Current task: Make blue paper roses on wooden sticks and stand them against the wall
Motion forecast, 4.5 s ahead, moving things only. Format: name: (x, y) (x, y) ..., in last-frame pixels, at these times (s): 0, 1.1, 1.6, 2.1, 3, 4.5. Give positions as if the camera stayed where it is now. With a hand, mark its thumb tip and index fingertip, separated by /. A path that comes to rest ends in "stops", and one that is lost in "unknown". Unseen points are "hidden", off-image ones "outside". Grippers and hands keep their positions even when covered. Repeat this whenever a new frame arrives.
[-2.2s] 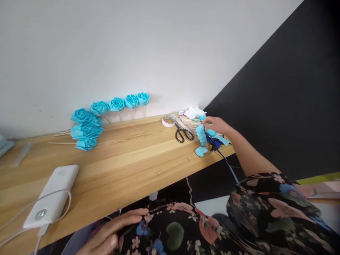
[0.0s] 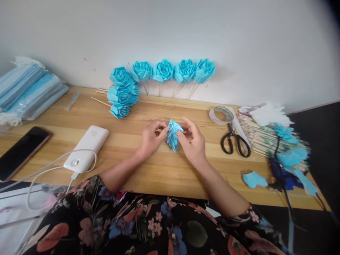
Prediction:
pleated blue paper petal strip: (173, 135) (174, 142) (176, 138) (176, 140) (174, 137) (174, 135)
left hand: (169, 128)/(167, 131) (173, 135)/(172, 138) (173, 131)/(169, 133) (174, 135)/(172, 136) (173, 130)/(167, 135) (173, 131)/(168, 134)
right hand: (178, 132)/(179, 117) (176, 136)/(174, 123) (181, 133)/(183, 121) (181, 132)/(181, 121) (179, 134)/(180, 120) (179, 134)/(181, 118)

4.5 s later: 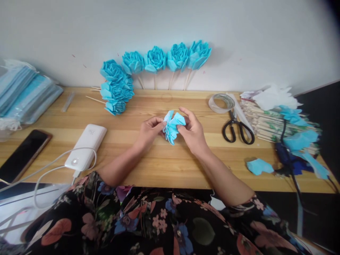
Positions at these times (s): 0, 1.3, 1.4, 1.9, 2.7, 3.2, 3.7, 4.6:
pleated blue paper petal strip: (172, 127) (174, 124) (175, 124) (173, 123) (167, 116) (162, 119) (151, 115) (160, 114)
left hand: (170, 122)/(165, 126) (170, 124)/(166, 127) (171, 125)/(167, 128) (170, 123)/(167, 125) (162, 113)/(163, 118) (172, 125)/(170, 127) (161, 116)/(160, 118) (160, 117)/(158, 123)
right hand: (176, 126)/(178, 109) (172, 127)/(174, 110) (173, 127)/(174, 111) (174, 125)/(176, 112) (181, 119)/(183, 108) (178, 122)/(181, 105) (171, 130)/(176, 104) (182, 119)/(181, 119)

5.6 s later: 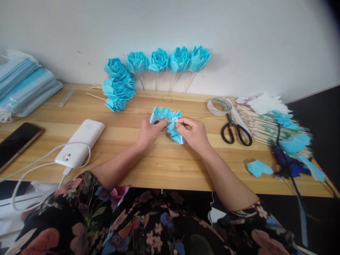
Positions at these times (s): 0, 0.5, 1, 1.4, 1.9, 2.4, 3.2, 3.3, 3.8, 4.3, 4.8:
pleated blue paper petal strip: (164, 115) (166, 125) (173, 125) (173, 133) (175, 132) (173, 124) (173, 128) (170, 128) (170, 130) (171, 128) (168, 128)
left hand: (167, 118)/(165, 124) (172, 128)/(175, 116) (168, 109)/(166, 122) (170, 121)/(166, 113) (170, 124)/(171, 115) (167, 111)/(165, 115) (173, 124)/(167, 125) (171, 123)/(166, 125) (174, 125)/(167, 127) (171, 122)/(165, 125) (168, 122)/(161, 124)
right hand: (176, 125)/(177, 130) (183, 120)/(177, 119) (182, 121)/(175, 122) (176, 126)/(170, 124) (179, 122)/(178, 127) (182, 119)/(180, 123) (182, 119)/(180, 124) (181, 119)/(178, 124) (176, 123)/(173, 126) (180, 120)/(177, 124) (183, 119)/(180, 123)

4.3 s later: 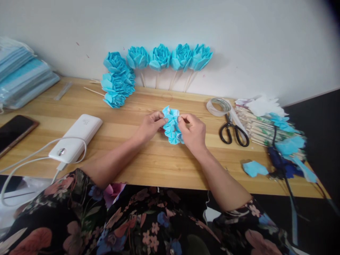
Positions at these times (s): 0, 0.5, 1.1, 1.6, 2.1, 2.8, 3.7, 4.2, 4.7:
pleated blue paper petal strip: (170, 126) (167, 126) (168, 129) (164, 118) (168, 115) (165, 110) (165, 124) stops
scalloped blue paper petal strip: hidden (180, 128) (179, 132) (184, 120) (187, 116) (193, 114) (243, 150) (251, 154) (251, 154)
left hand: (170, 120)/(164, 122) (168, 120)/(160, 122) (170, 123)/(163, 124) (164, 110)/(159, 114) (177, 130)/(165, 103) (171, 126)/(164, 100) (154, 112)/(157, 107) (155, 113)/(159, 111) (155, 114)/(160, 112)
right hand: (179, 118)/(177, 123) (183, 117)/(179, 121) (179, 119)/(178, 109) (191, 112)/(192, 106) (194, 107)/(194, 106) (204, 110)/(188, 113) (253, 148)/(252, 151) (262, 143)/(263, 136) unknown

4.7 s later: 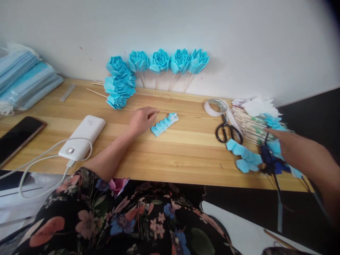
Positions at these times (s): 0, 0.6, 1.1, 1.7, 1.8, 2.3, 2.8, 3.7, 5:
pleated blue paper petal strip: (164, 125) (164, 126) (163, 127) (163, 129) (165, 129) (160, 131) (160, 129) (158, 134) (160, 133)
left hand: (155, 114)/(159, 112) (161, 118)/(164, 117) (166, 120)/(166, 125) (168, 121)/(168, 126) (169, 123)/(169, 126) (166, 121)/(165, 127) (165, 119)/(163, 126) (167, 123)/(166, 127) (167, 129)/(170, 114)

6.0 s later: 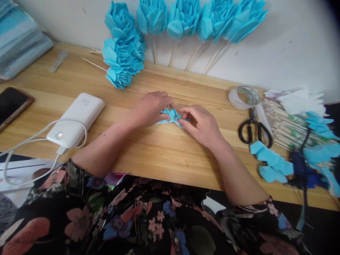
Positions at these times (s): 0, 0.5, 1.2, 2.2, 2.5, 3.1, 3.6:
pleated blue paper petal strip: (168, 117) (168, 120) (172, 120) (175, 118) (175, 117) (172, 117) (166, 117)
left hand: (170, 114)/(171, 110) (171, 117)/(167, 117) (172, 117)/(169, 121) (169, 116)/(168, 121) (170, 116)/(168, 119) (169, 118)/(166, 122) (157, 109)/(156, 113)
right hand: (180, 120)/(177, 114) (176, 122)/(174, 121) (178, 121)/(178, 121) (207, 128)/(199, 120) (206, 121)/(198, 118) (186, 117)/(175, 118) (185, 117)/(179, 118)

